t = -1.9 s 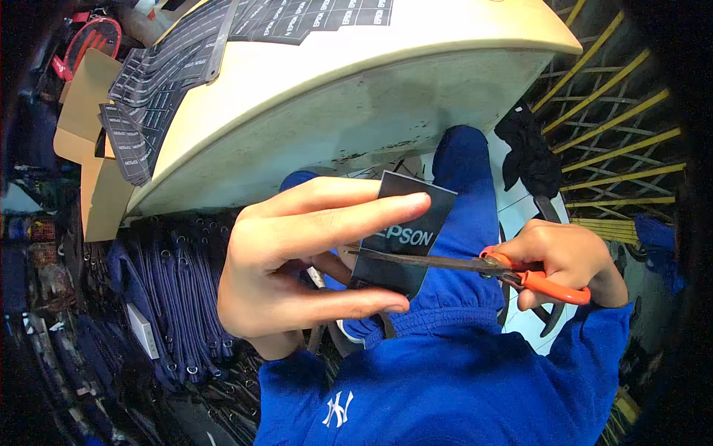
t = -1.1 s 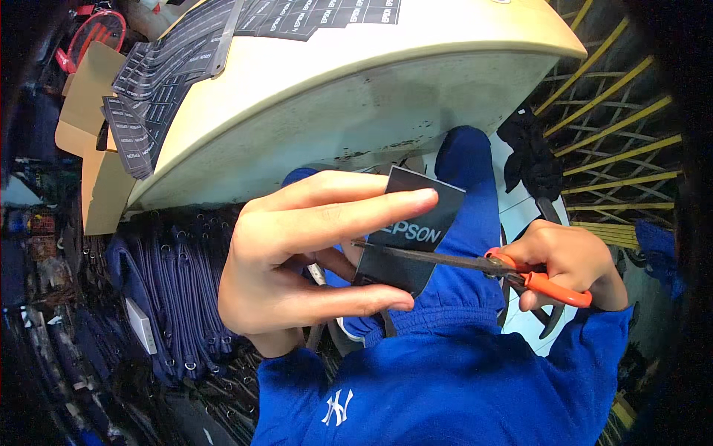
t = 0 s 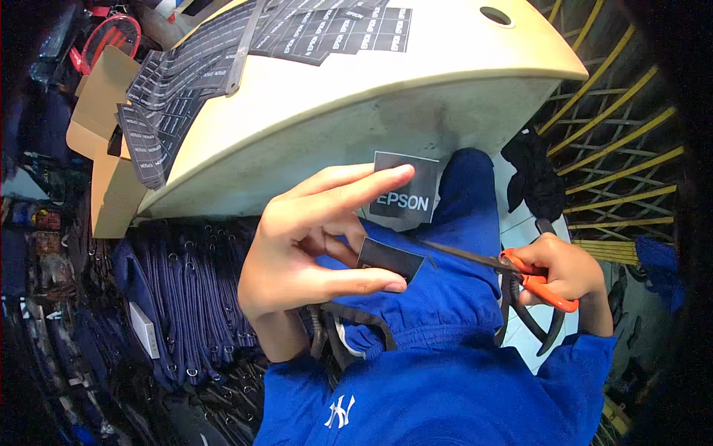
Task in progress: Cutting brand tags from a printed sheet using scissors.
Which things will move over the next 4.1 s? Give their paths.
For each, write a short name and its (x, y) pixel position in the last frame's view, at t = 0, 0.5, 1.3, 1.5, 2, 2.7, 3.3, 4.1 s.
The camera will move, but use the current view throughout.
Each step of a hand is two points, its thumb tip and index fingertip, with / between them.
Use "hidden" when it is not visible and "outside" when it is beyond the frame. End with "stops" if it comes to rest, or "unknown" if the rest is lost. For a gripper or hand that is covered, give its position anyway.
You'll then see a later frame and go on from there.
orange-handled scissors: (504, 265) (510, 242) (459, 135) (464, 144) (451, 169) (499, 250) (495, 284) (494, 282)
black EPSON tag strip: (389, 262) (383, 134) (407, 188) (408, 188) (397, 222) (377, 251) (419, 289) (427, 284)
black EPSON tag: (403, 187) (381, 48) (363, 20) stops
left hand: (385, 293)/(385, 174) (395, 114)/(373, 46) (419, 171)/(396, 86) (419, 181)/(377, 88) (406, 242)/(398, 184) (380, 282)/(376, 194) (410, 324)/(434, 236) (412, 320)/(442, 237)
right hand: (513, 308)/(522, 285) (517, 279)/(524, 274) (428, 199)/(435, 175) (415, 191)/(418, 181) (404, 219)/(413, 204) (515, 311)/(498, 256) (532, 364)/(502, 290) (525, 348)/(496, 289)

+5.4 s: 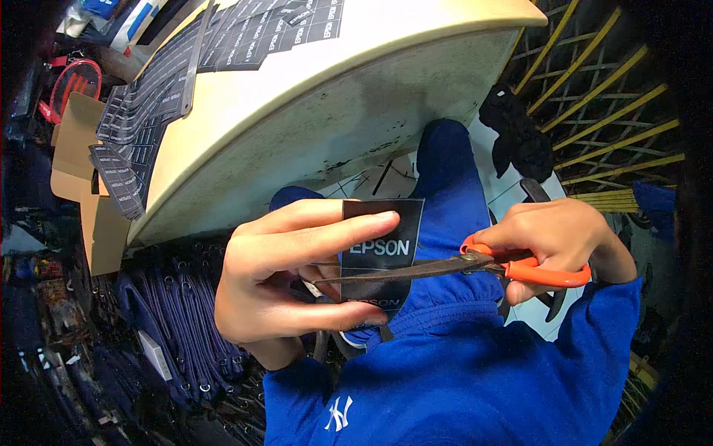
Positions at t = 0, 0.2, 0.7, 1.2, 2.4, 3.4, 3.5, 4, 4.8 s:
orange-handled scissors: (469, 261) (469, 261) (470, 262) (473, 264) (472, 258) (482, 211) (477, 200) (402, 112) (412, 139)
black EPSON tag strip: (377, 271) (376, 271) (376, 273) (377, 273) (370, 295) (294, 78) (288, 78) (342, 172) (332, 191)
black EPSON tag: hidden hidden hidden hidden (376, 228) (272, 32) stops
left hand: (369, 311)/(384, 219) (370, 310)/(386, 217) (368, 312)/(383, 217) (368, 314)/(384, 219) (363, 328)/(369, 218) (295, 77)/(274, 33) (285, 74)/(248, 31) (343, 172)/(269, 52) (352, 226)/(325, 168)
right hand: (506, 325)/(497, 277) (502, 321)/(499, 275) (504, 323)/(496, 276) (507, 323)/(493, 280) (503, 312)/(501, 275) (498, 254)/(509, 238) (491, 243)/(501, 232) (367, 185)/(374, 153) (389, 201)/(393, 185)

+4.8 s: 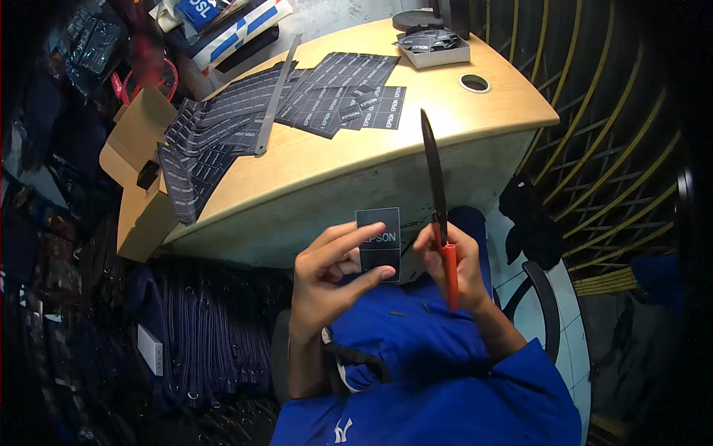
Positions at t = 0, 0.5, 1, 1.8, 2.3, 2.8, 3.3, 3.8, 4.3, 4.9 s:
orange-handled scissors: (440, 217) (462, 270) (479, 293) (471, 298) (468, 299) (464, 300) stops
black EPSON tag strip: (379, 245) (372, 250) (379, 263) (413, 276) (410, 276) (406, 278) stops
left hand: (387, 274)/(378, 227) (381, 282)/(371, 219) (382, 300)/(379, 232) (408, 317)/(418, 247) (406, 317)/(416, 247) (402, 317)/(415, 248) (398, 322)/(408, 250) stops
right hand: (417, 259)/(421, 249) (469, 299)/(468, 284) (497, 339)/(480, 304) (501, 348)/(481, 311) (499, 348)/(479, 312) (495, 350)/(475, 312) (492, 352)/(476, 315) (485, 349)/(477, 321) (477, 335)/(468, 322) (476, 336)/(473, 324)

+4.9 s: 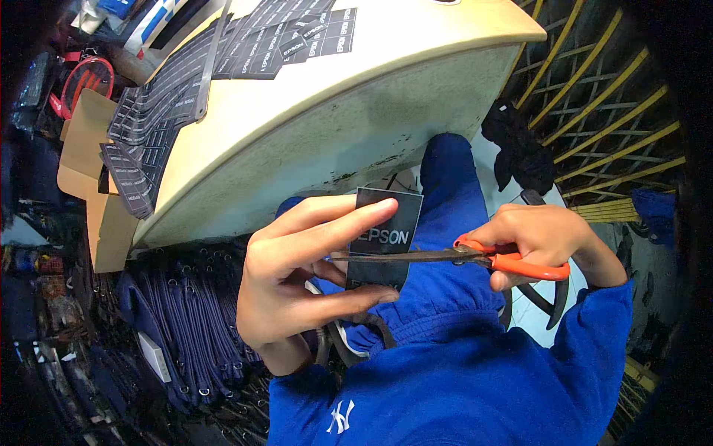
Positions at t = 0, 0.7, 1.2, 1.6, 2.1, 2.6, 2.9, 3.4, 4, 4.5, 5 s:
orange-handled scissors: (462, 254) (464, 254) (464, 255) (472, 232) (480, 210) (491, 207) (480, 206) (476, 208) (462, 214) stops
black EPSON tag strip: (384, 242) (384, 241) (376, 275) (366, 243) (333, 103) (282, 97) (292, 65) (314, 69) hidden hidden hidden
black EPSON tag: hidden hidden (383, 212) (361, 164) (324, 50) (318, 55) (318, 55) hidden hidden hidden hidden
small bunch of black EPSON tags: hidden hidden hidden hidden hidden (304, 26) (304, 26) (304, 26) (317, 46) (329, 29) (334, 13)
left hand: (381, 293)/(387, 201) (383, 292)/(390, 201) (383, 293)/(378, 194) (376, 262)/(351, 151) (344, 114)/(310, 49) (296, 97)/(270, 67) (301, 60)/(282, 45) (301, 68)/(288, 50) (325, 68)/(323, 52) (333, 40)/(327, 23) (334, 29)/(331, 19)
right hand: (485, 294)/(478, 274) (485, 292)/(486, 274) (488, 299)/(499, 267) (488, 270)/(501, 251) (489, 238)/(500, 239) (493, 230)/(503, 238) (485, 219)/(492, 237) (476, 224)/(482, 236) (462, 236)/(469, 244) stops

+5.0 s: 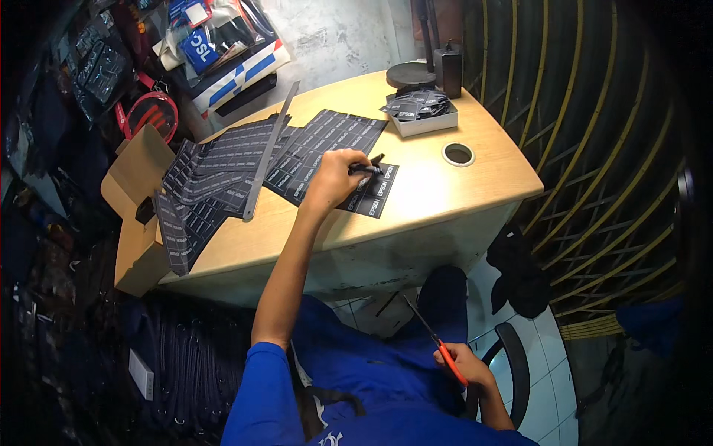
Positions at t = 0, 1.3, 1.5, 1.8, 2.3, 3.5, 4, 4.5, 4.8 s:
orange-handled scissors: (437, 340) (432, 341) (425, 333) (420, 242) (363, 104) (378, 82) (380, 111) (399, 320) (413, 335)
small bunch of black EPSON tags: (369, 166) (418, 104) stops
black printed EPSON sheet: (367, 190) (367, 190) (351, 190) (345, 185) (334, 165) (331, 134) (322, 203) (325, 223) (321, 228)
left hand: (367, 175)/(366, 165) (341, 159)/(329, 131) (334, 180)/(319, 152) (330, 178)/(319, 157) (316, 169)/(310, 158) (334, 182)/(324, 150) (343, 248)/(337, 223) (341, 272)/(325, 261) (339, 265)/(334, 255)
right hand: (432, 356)/(437, 364) (425, 363)/(428, 362) (418, 362)/(425, 349) (405, 277)/(419, 250) (353, 128)/(374, 121) (360, 113)/(371, 109) (378, 139)/(385, 126) (398, 349)/(404, 336) (400, 364)/(420, 346)

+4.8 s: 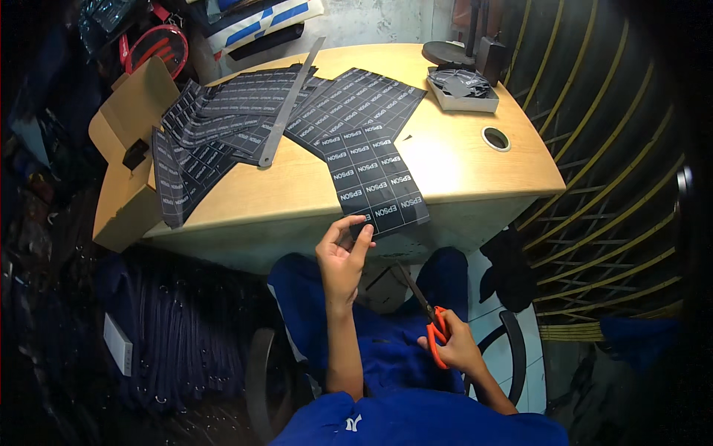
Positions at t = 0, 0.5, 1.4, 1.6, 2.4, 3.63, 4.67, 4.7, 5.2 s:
orange-handled scissors: (430, 312) (412, 305) (402, 284) stops
left hand: (371, 228)/(366, 217) (380, 240)/(372, 232) (379, 243)/(350, 225) (380, 245)/(353, 225) (380, 247)/(356, 228) (382, 250)/(361, 230) stops
right hand: (417, 342)/(435, 324) (406, 330)/(408, 327) (405, 301)/(396, 308) (407, 300)/(397, 308) (406, 302)/(395, 309) (402, 293)/(399, 311) (401, 296)/(402, 312) stops

